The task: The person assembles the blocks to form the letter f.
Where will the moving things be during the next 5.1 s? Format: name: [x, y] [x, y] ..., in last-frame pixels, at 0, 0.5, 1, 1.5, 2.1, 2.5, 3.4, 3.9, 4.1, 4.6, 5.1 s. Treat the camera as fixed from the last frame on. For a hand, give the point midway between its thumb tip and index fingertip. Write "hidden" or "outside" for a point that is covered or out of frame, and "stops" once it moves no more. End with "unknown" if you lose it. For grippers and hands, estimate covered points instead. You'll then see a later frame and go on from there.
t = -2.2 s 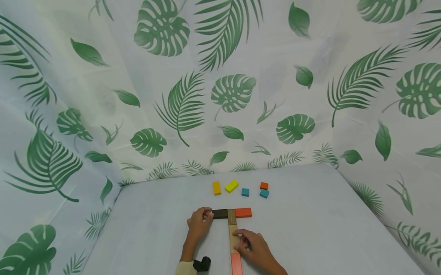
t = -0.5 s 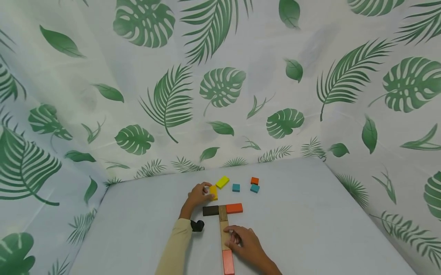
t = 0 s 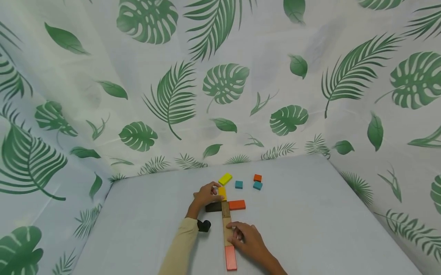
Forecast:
left hand: [229, 192] [228, 192] [229, 192] [230, 193] [229, 193] [229, 193] [224, 199] [229, 217] [232, 221] [234, 223] [234, 224]
right hand: [234, 232] [234, 231] [234, 231] [234, 231] [234, 231] [234, 231] [234, 231] [237, 224] [242, 199] [245, 185] [240, 177]

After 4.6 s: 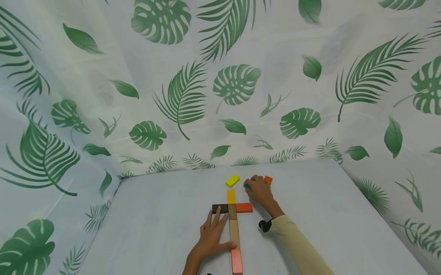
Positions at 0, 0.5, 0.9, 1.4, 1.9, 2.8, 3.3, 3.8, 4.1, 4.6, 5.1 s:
right hand: [252, 188] [247, 179] [240, 182] [246, 181] [240, 183] stops

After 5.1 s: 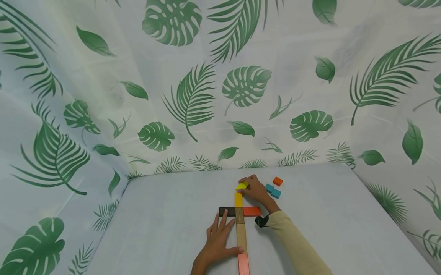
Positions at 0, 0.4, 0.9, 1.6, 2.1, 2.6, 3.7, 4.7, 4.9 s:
small teal block: [269, 187] [269, 187] [269, 187] [262, 184] [255, 182] stops
small orange block: [278, 181] [278, 181] [278, 181] [278, 181] [278, 181] [278, 181] [278, 181] [273, 180] [267, 180]
right hand: [246, 187] [252, 181] [271, 184] [268, 185] [261, 181] [260, 181] [259, 181] [277, 181] [271, 180]

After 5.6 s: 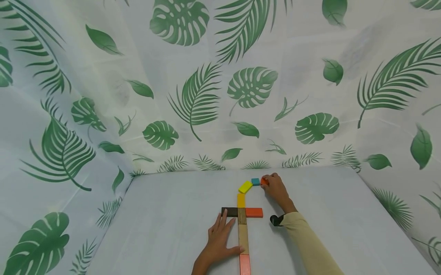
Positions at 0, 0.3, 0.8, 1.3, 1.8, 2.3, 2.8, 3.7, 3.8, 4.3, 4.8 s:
small teal block: hidden hidden hidden hidden [281, 195] [278, 194] [279, 192] [273, 184] stops
right hand: [269, 182] [269, 182] [269, 182] [280, 184] [285, 195] [283, 193] [286, 193] [282, 185] stops

